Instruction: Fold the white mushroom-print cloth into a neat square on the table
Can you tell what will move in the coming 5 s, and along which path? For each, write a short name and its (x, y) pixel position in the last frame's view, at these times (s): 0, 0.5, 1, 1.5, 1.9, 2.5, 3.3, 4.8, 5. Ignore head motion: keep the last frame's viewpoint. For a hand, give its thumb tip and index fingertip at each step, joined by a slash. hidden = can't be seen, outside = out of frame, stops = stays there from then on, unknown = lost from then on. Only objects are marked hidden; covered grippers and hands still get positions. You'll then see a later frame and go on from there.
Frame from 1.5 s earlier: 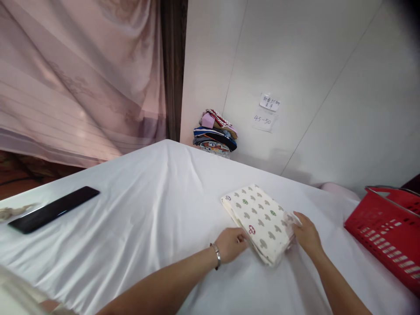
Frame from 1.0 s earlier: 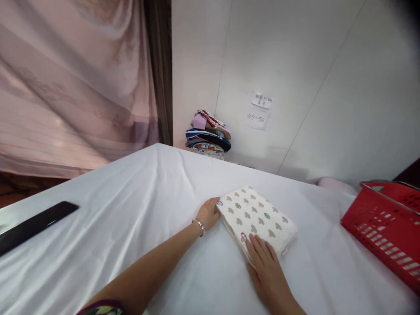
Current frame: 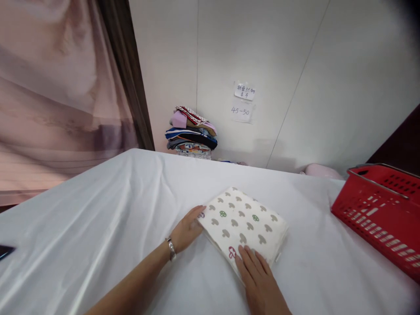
white mushroom-print cloth: (242, 225) (242, 226) (236, 229) (222, 229) (221, 227) (219, 232) (219, 234) (231, 249) (229, 249)
left hand: (201, 224)/(205, 208) (200, 228)/(209, 214) (212, 246)/(231, 232) (191, 206)/(199, 201) (248, 304)/(255, 263) (205, 280)/(232, 281) (212, 298)/(219, 273) (196, 243)/(190, 238) (195, 244)/(190, 251)
right hand: (252, 277)/(235, 258) (253, 278)/(234, 257) (263, 227)/(259, 215) (261, 265)/(256, 263) (261, 214)/(257, 204) (264, 226)/(258, 221) (269, 246)/(255, 234) (263, 257)/(262, 234) (246, 270)/(240, 245)

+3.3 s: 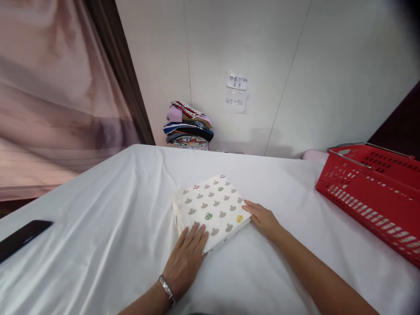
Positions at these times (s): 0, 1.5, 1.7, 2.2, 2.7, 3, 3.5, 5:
white mushroom-print cloth: (211, 207) (221, 218) (219, 218) (218, 216) (219, 217) (219, 216) (222, 215) (224, 195)
left hand: (204, 250)/(210, 233) (193, 214)/(188, 211) (191, 215)/(187, 220) (194, 205)/(190, 211) (194, 200)/(190, 205) (191, 199)/(189, 205) (206, 218)/(203, 203) (203, 189)/(195, 183)
right hand: (254, 215)/(243, 207) (246, 222)/(248, 206) (232, 231)/(228, 215) (213, 247)/(207, 227) (210, 255)/(200, 234) (210, 256)/(200, 234) (208, 260)/(200, 235) (244, 190)/(249, 182)

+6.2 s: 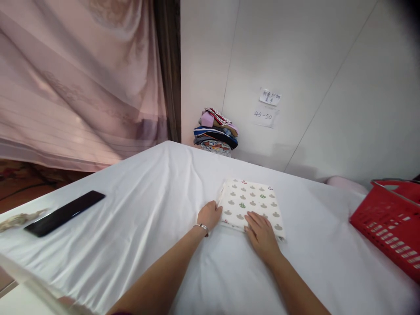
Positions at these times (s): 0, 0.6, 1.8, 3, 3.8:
left hand: (220, 207)/(217, 212) (221, 199)/(219, 204) (235, 209)/(232, 199) (234, 209)/(232, 200) (225, 220)/(238, 208)
right hand: (248, 228)/(244, 216) (246, 230)/(243, 217) (228, 187)/(227, 182) (265, 223)/(263, 213) (282, 231)/(269, 213)

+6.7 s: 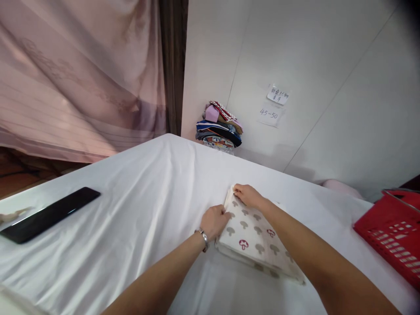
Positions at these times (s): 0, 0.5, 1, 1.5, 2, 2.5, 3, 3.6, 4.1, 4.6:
left hand: (229, 215)/(226, 220) (227, 218)/(222, 224) (228, 218)/(223, 226) (227, 218)/(221, 228) (228, 218)/(222, 228) (230, 218)/(222, 228) (233, 207)/(225, 210) (232, 196)/(226, 199) (245, 206)/(239, 193) (245, 205)/(239, 193)
right hand: (236, 193)/(234, 196) (235, 193)/(230, 186) (235, 192)/(231, 189) (234, 189)/(232, 185) (228, 201)/(225, 193) (231, 261)/(225, 235) (226, 262)/(219, 242) (229, 262)/(220, 242) (230, 266)/(223, 243) (270, 223)/(270, 209)

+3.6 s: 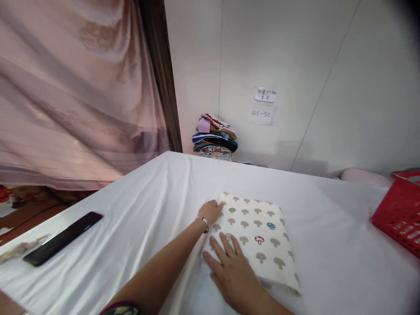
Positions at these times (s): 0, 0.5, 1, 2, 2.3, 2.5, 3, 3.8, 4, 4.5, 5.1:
white mushroom-print cloth: (250, 231) (250, 232) (246, 228) (244, 228) (247, 230) (247, 232) (248, 233) (249, 234) (249, 233) (257, 236) (256, 236)
left hand: (222, 204)/(218, 207) (235, 212)/(230, 200) (235, 211)/(230, 199) (235, 211)/(231, 200) (235, 211)/(231, 199) (237, 222)/(234, 207) (228, 233)/(232, 224) (220, 236)/(213, 219) (220, 235)/(212, 220) (227, 245)/(217, 226) (226, 213)/(219, 200)
right hand: (213, 274)/(204, 253) (212, 279)/(205, 254) (260, 228)/(262, 212) (250, 229)/(253, 215) (247, 267)/(247, 242) (248, 267)/(246, 243) (255, 274)/(252, 252) (291, 262)/(293, 247) (291, 261)/(293, 247) (302, 256)/(307, 241) (297, 258)/(306, 243)

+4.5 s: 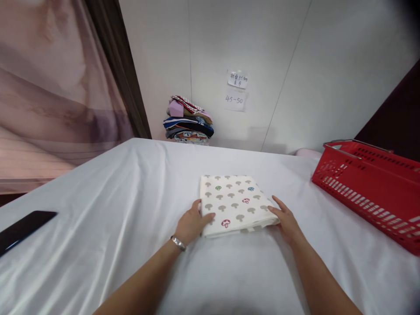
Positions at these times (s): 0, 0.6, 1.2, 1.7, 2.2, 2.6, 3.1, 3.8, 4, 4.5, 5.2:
white mushroom-print cloth: (235, 201) (234, 202) (232, 202) (228, 198) (227, 197) (226, 197) (225, 198) (223, 198) (226, 200) (227, 203) (229, 207)
left hand: (211, 212)/(200, 201) (208, 187)/(200, 178) (202, 194)/(200, 192) (200, 199)/(196, 191) (198, 199)/(194, 202) (205, 214)/(208, 206) (200, 211)/(205, 210) (203, 206)/(197, 213) (203, 208)/(197, 210) (199, 209)/(196, 197) (215, 230)/(207, 235)
right hand: (268, 206)/(271, 198) (265, 208)/(271, 199) (262, 184)/(269, 174) (254, 195)/(263, 188) (240, 223)/(237, 209) (231, 223)/(226, 220) (228, 230)/(224, 222) (227, 220)/(222, 219) (217, 210)/(217, 197) (241, 202)/(247, 192) (205, 192)/(207, 182)

